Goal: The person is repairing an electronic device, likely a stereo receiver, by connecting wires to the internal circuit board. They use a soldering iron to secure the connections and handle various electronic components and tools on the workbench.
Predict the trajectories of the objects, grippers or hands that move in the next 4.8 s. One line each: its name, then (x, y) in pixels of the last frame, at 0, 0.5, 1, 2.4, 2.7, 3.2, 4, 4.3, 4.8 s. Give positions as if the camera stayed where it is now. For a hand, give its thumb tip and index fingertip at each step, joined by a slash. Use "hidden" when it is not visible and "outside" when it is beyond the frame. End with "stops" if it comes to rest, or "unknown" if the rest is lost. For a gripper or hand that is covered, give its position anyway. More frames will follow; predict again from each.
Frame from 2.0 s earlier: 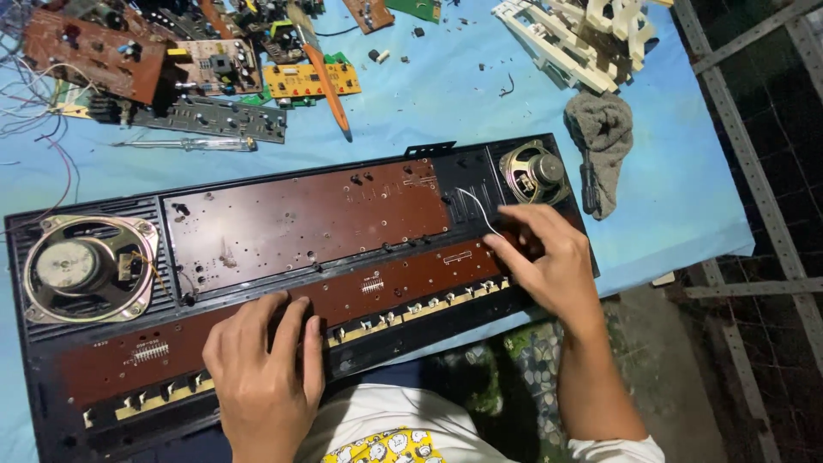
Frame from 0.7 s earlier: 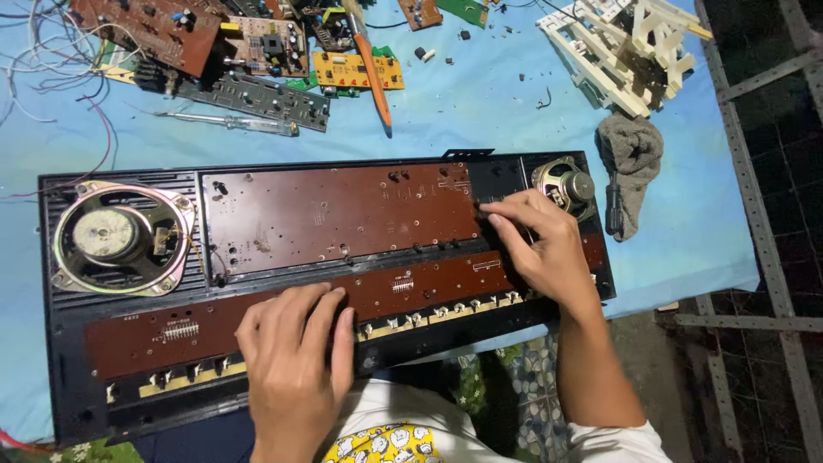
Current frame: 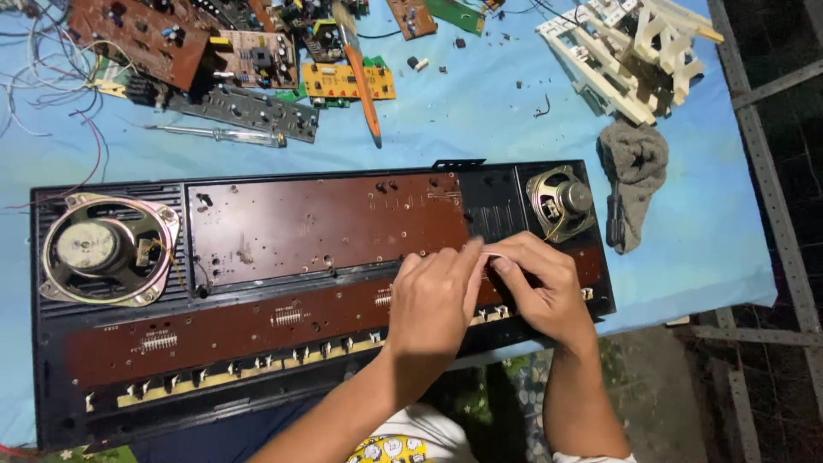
short white wire: (496, 257) (521, 261) (497, 242) (478, 233) (481, 234) (479, 237) (485, 239) (494, 239) (509, 245)
left hand: (486, 258)/(480, 234) (465, 276)/(470, 261) (389, 290)/(387, 272) (366, 315)/(356, 279) (366, 315)/(356, 280) (366, 320)/(358, 283) (374, 305)/(357, 265) (439, 258)/(430, 219) (472, 244)/(479, 239)
right hand: (497, 256)/(481, 253) (499, 260)/(499, 254) (482, 231)/(480, 224) (469, 227)/(464, 222) (471, 231)/(468, 226) (469, 233)/(467, 229) (472, 237)/(465, 228) (479, 237)/(477, 231) (486, 236)/(485, 241)

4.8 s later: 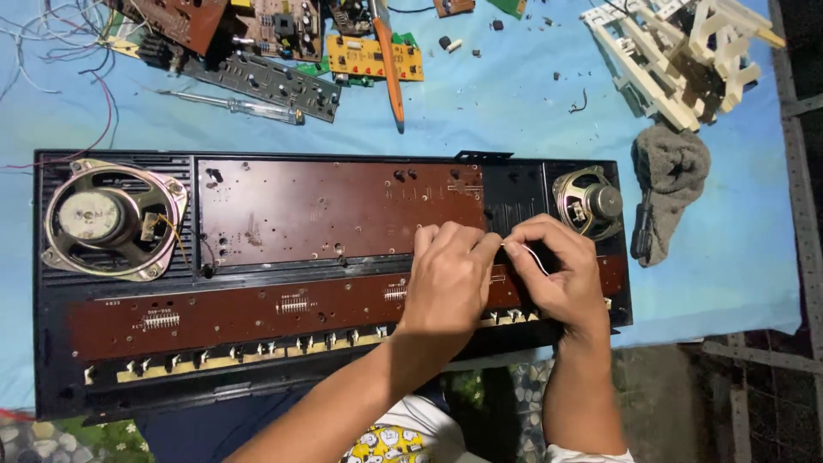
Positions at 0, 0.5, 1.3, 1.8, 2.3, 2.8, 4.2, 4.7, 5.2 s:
short white wire: (532, 255) (536, 248) (529, 258) (526, 253) (536, 251) (533, 258) (511, 241) stops
left hand: (493, 249)/(501, 245) (491, 249)/(485, 222) (484, 248)/(496, 253) (467, 249)/(481, 238) (486, 247)/(490, 237) (487, 252)/(498, 249) (371, 308)/(357, 268) stops
right hand: (508, 242)/(506, 247) (511, 239)/(509, 244) (503, 245)/(502, 249) (508, 236)/(503, 238) (512, 239)/(509, 241) (506, 245)/(503, 248) (496, 235)/(497, 231) stops

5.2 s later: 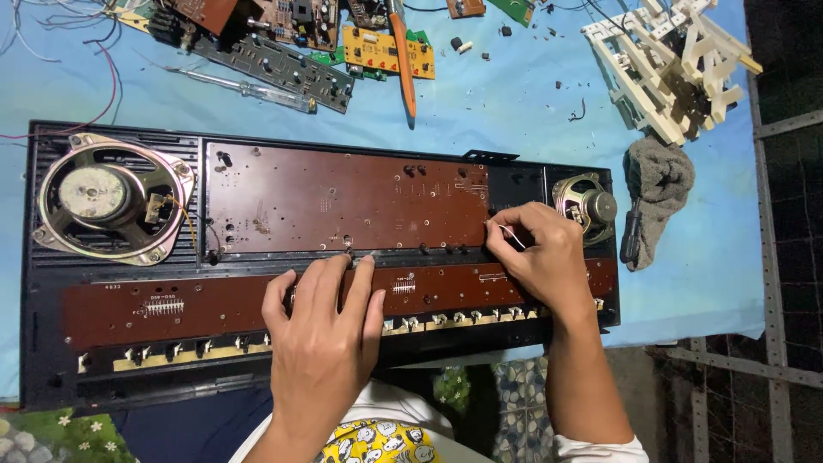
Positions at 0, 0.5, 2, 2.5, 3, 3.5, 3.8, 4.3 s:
right hand: (496, 227)/(499, 223) (496, 229)/(495, 222) (491, 230)/(489, 224) (487, 232)/(487, 224) (487, 231)/(489, 226) (488, 229)/(489, 222) (496, 243)/(501, 215) (537, 269)/(543, 243)

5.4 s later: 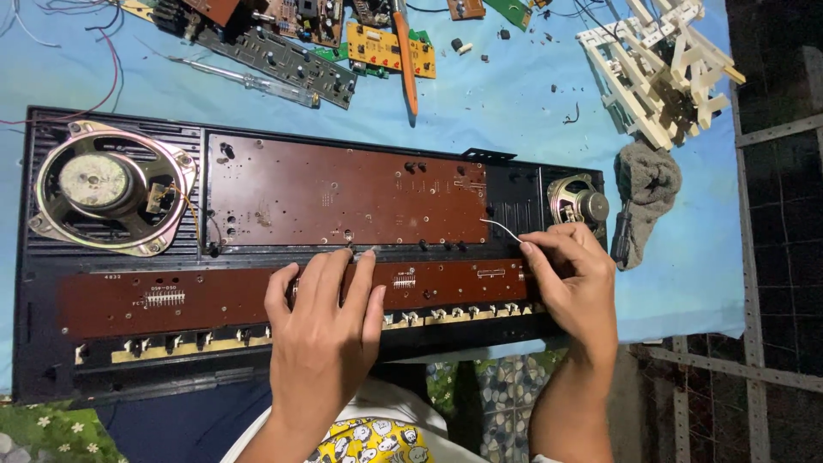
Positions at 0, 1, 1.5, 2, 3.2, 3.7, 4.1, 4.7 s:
thin red wire: (103, 100) (103, 100) (103, 100) (103, 100) hidden hidden outside hidden
left hand: (375, 293)/(366, 251) (375, 293)/(365, 250) (372, 293)/(363, 252) (373, 305)/(363, 265) outside outside outside (159, 437)/(147, 416)
right hand: (526, 249)/(525, 238) (489, 226)/(488, 218) (482, 223)/(484, 221) (485, 230)/(486, 225) (163, 146)/(121, 111) (42, 95)/(32, 86) outside (261, 321)/(248, 306)

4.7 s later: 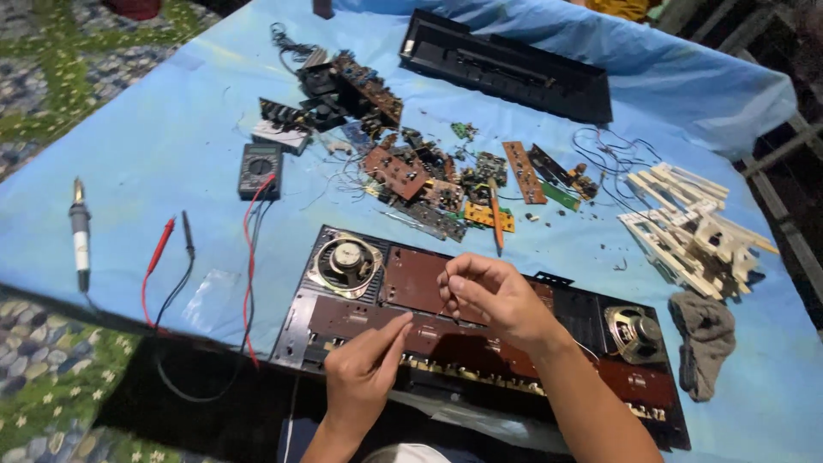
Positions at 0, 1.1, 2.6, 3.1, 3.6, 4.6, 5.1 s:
thin red wire: hidden hidden (474, 364) (495, 375) (505, 402) (676, 383) (665, 381)
left hand: (403, 334)/(408, 315) (490, 442)/(491, 409) unknown
right hand: (454, 285)/(447, 283) (523, 414)/(516, 404) (501, 435)/(509, 438) (521, 431)/(516, 409) (536, 416)/(538, 413) (678, 360)/(682, 354) (672, 360)/(676, 355)

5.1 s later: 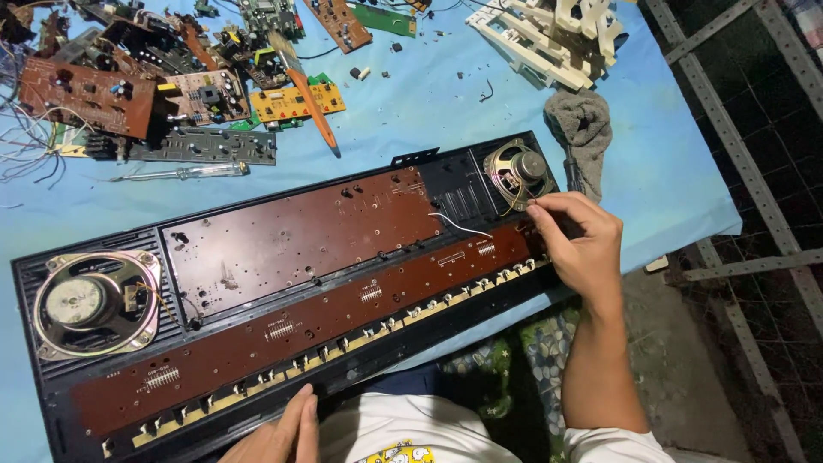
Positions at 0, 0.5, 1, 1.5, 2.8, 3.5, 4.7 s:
thin red wire: (530, 234) (530, 230) (533, 238) (549, 245) (481, 211) (453, 198) (439, 183)
right hand: (532, 211)/(535, 204) (537, 200)/(539, 191) (534, 209)/(536, 196) (528, 224)/(532, 213) (505, 225)/(504, 213) (471, 206)/(471, 196) (452, 190)/(454, 187)

